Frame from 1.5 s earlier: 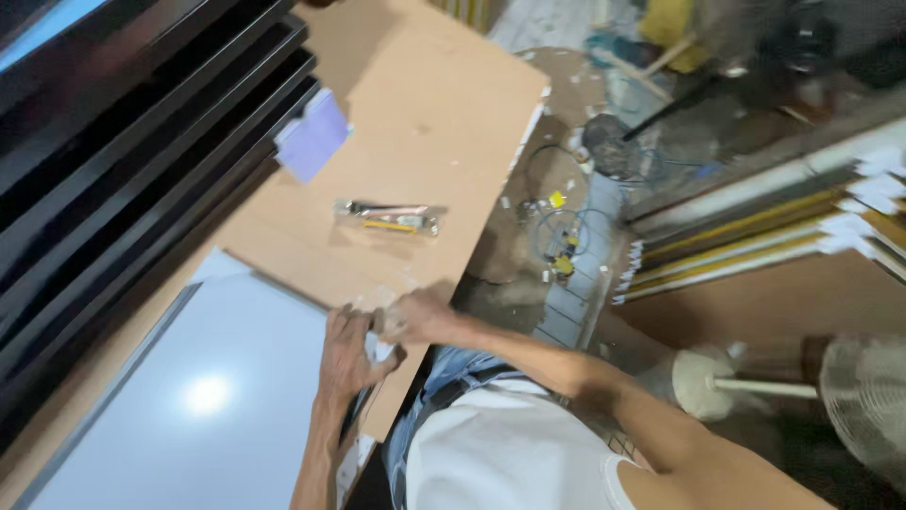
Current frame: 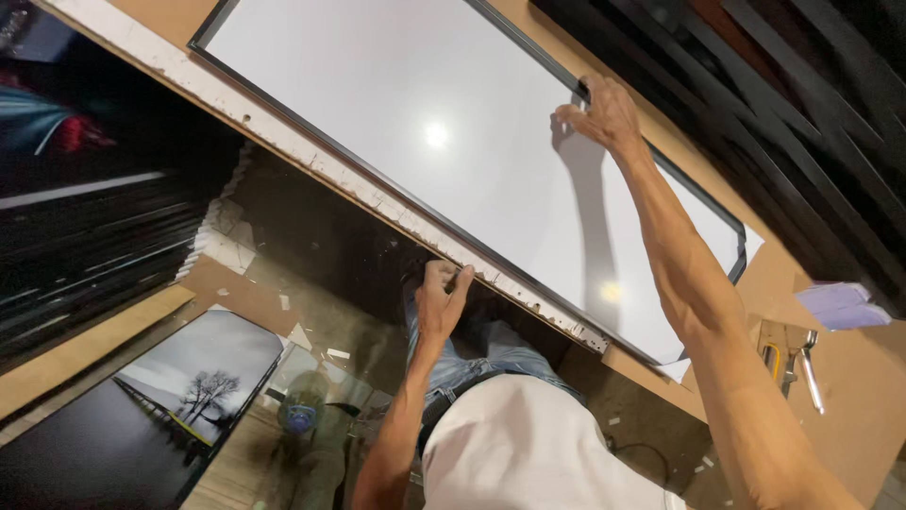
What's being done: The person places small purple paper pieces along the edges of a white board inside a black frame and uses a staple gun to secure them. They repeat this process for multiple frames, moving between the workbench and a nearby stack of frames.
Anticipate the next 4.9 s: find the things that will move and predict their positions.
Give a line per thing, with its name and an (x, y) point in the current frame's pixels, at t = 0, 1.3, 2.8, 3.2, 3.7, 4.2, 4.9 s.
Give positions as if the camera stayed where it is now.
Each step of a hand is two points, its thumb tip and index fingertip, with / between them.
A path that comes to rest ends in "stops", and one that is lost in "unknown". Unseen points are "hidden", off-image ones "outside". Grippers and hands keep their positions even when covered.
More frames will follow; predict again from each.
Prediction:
white board in black frame: (474, 163) (661, 174) (508, 200) (495, 202) stops
purple paper corner piece: hidden hidden hidden (790, 302) (793, 301) (676, 276) (678, 277)
left hand: (470, 269)/(452, 266) (573, 104)/(553, 62) (674, 249)/(677, 236) (757, 290)/(754, 278) (777, 268)/(776, 263) (668, 250)/(665, 247) (668, 252)/(669, 254)
right hand: (547, 114)/(579, 80) (548, 362)/(534, 345) (782, 311)/(837, 327) (767, 308)/(800, 317) (803, 330)/(819, 321) (686, 301)/(692, 288) (679, 298)/(681, 288)

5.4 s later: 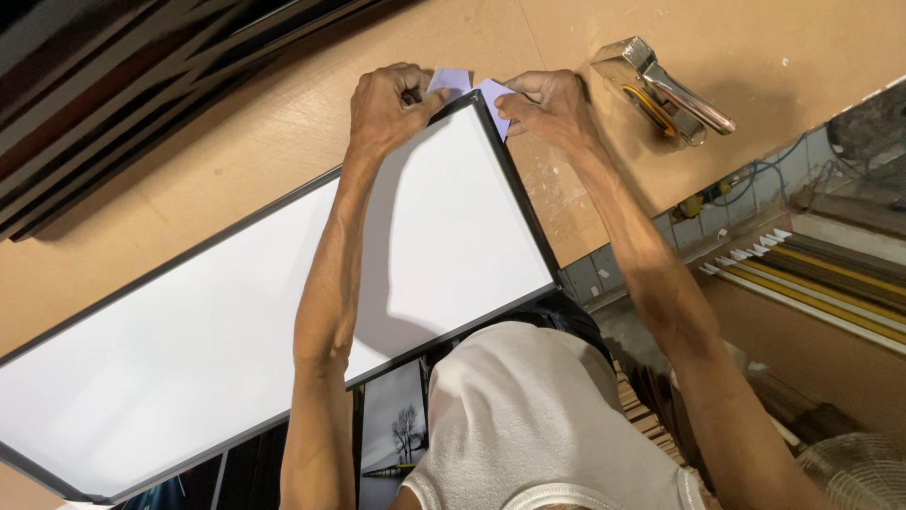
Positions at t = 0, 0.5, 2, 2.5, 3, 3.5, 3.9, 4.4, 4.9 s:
metal staple gun with yellow grip: (665, 93) (665, 93) (665, 93) (665, 93) (654, 79) (643, 67) (532, 36) (518, 51) (567, 23)
purple paper corner piece: (473, 96) (476, 95) (479, 103) (492, 102) (481, 90) (462, 94) (455, 96) (450, 97) (468, 93)
left hand: (435, 94)/(429, 106) (448, 105)/(438, 98) (466, 136)/(460, 79) (512, 117)/(453, 86) (493, 114)/(458, 95) (498, 107)/(466, 83) (504, 107)/(470, 84) (502, 111)/(473, 86) (494, 108)/(466, 85)
right hand: (502, 100)/(497, 93) (493, 115)/(487, 106) (479, 128)/(471, 118) (484, 94)/(475, 81) (583, 76)/(593, 14) (670, 105)/(677, 75) (610, 11)/outside (579, 33)/(564, 8) (616, 35)/(622, 1)

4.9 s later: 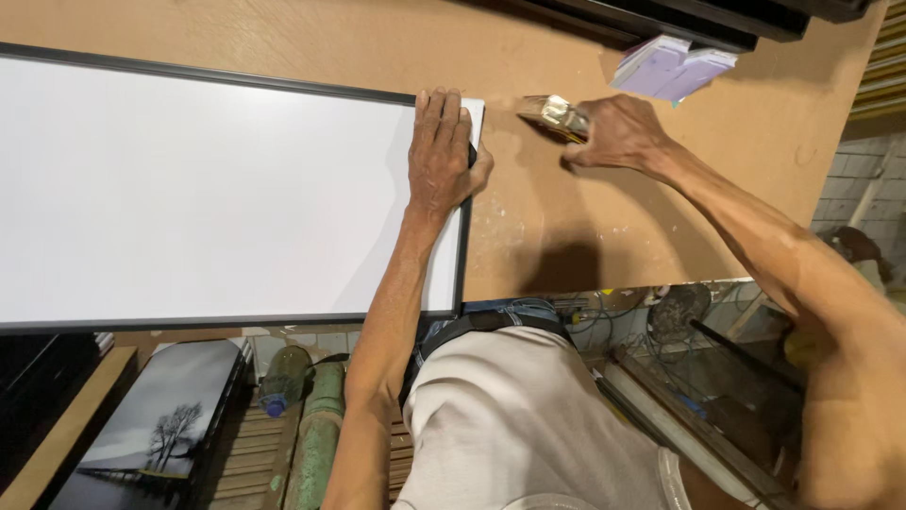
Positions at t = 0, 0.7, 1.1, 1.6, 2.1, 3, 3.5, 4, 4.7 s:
white board in black frame: (198, 198) (145, 193) (115, 138) (265, 64) stops
metal staple gun with yellow grip: (559, 119) (674, 177) stops
purple paper corner piece: (473, 113) (488, 78) stops
purple paper corner piece: hidden hidden hidden (659, 65) (621, 152) (496, 292) (580, 293) (565, 292) (556, 294)
left hand: (472, 146)/(462, 113) (398, 311)/(399, 290) (389, 273)/(403, 260) (414, 271)/(411, 263) (440, 281)/(431, 243) (453, 293)/(450, 285) (457, 273)/(456, 246) unknown
right hand: (579, 154)/(592, 135) (665, 109)/(702, 77) (623, 81)/(739, 35) (626, 67)/(767, 27) (596, 182)/(687, 128) (541, 306)/(530, 303) (608, 296)/(592, 291) (591, 298)/(580, 284) (572, 297)/(566, 271)

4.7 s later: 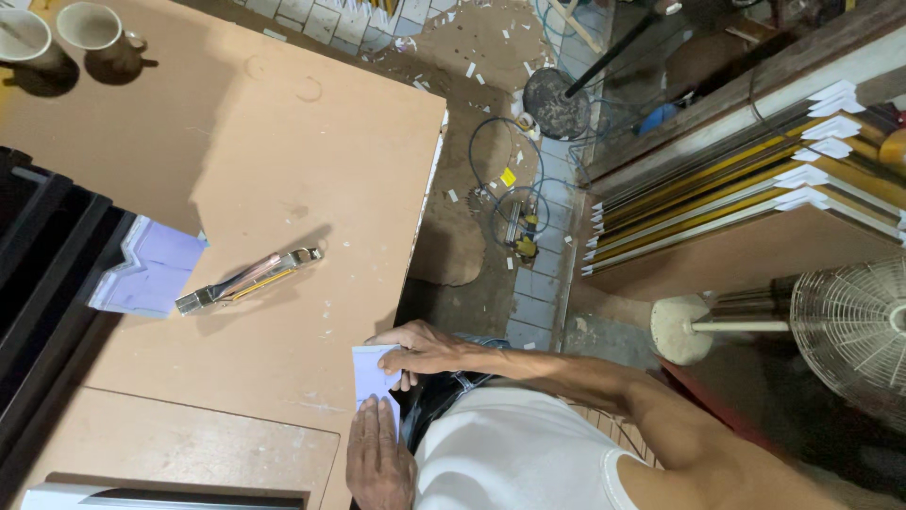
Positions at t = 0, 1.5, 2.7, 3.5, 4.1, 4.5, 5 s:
purple paper corner piece: (375, 382) (313, 472) (314, 476) (312, 466) (314, 503) (313, 487) (312, 467)
left hand: (390, 430)/(381, 404) (345, 508)/outside (339, 502)/outside (336, 507)/(307, 507) outside outside (342, 464)/(274, 447)
right hand: (384, 364)/(363, 354) (310, 441)/(308, 429) (302, 447)/(301, 433) (322, 437)/(290, 441) (304, 492)/(309, 472) (318, 466)/(307, 464) (334, 445)/(314, 430)

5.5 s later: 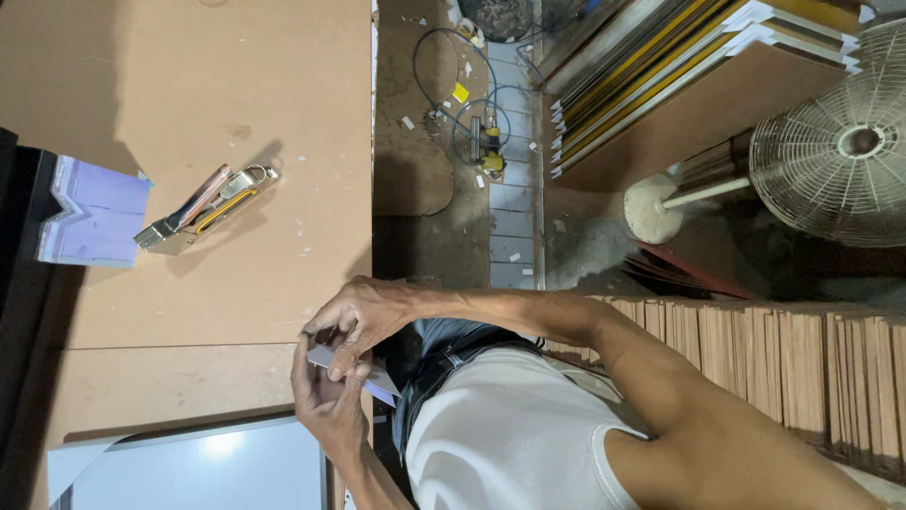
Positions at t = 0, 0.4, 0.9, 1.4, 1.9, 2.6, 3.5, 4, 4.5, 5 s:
purple paper corner piece: (347, 375) (346, 364) (271, 432) (356, 347) (348, 339) (341, 382) (326, 404) stops
purple paper corner piece: (354, 371) (354, 361) (221, 274) stops
left hand: (366, 364)/(307, 338) (359, 362)/(308, 333) (277, 416)/(205, 421) (380, 338)/(315, 318) (388, 368)/(324, 364) (377, 398)/(365, 402) (361, 417)/(346, 429) (360, 416)/(344, 428) (359, 417)/(346, 430) (357, 420)/(336, 433)
right hand: (344, 374)/(310, 339) (350, 342)/(333, 331) (248, 270)/(239, 235) (422, 228)/(409, 209) (360, 312)/(358, 312) (337, 352)/(327, 348) (313, 385)/(304, 373) (310, 385)/(300, 375) stops

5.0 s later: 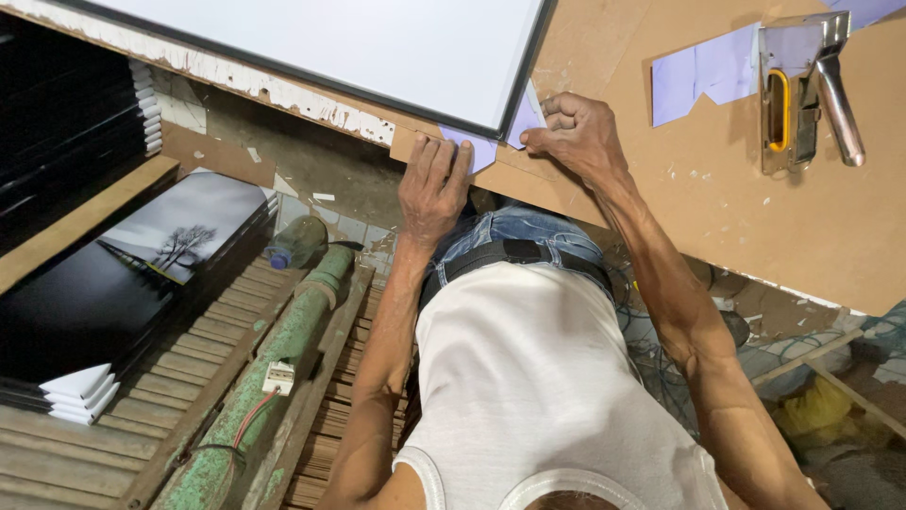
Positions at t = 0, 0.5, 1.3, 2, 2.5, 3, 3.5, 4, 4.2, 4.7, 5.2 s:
metal staple gun with yellow grip: (804, 93) (804, 93) (804, 93) (804, 93) (804, 93) (804, 93) (802, 193) (538, 217) (539, 209) stops
purple paper corner piece: (498, 137) (493, 155) (493, 131) (489, 134) (489, 135) (509, 137) (508, 148) (511, 150) (516, 147) (518, 154) (523, 151)
left hand: (466, 164)/(467, 143) (459, 162)/(479, 138) (488, 133)/(487, 129) (483, 158)/(535, 111) (493, 163)/(527, 134) (498, 156)/(533, 131) (498, 157)/(524, 136) (500, 166)/(529, 143) (508, 161)/(530, 139) stops
right hand: (525, 136)/(532, 113) (519, 135)/(514, 114) (497, 126)/(507, 125) (486, 143)/(506, 132) (487, 150)/(505, 147) (798, 156)/(897, 120) (758, 234)/(807, 199) (544, 265)/(550, 225) (541, 255)/(551, 209) (541, 239)/(555, 226) (547, 238)/(558, 216)

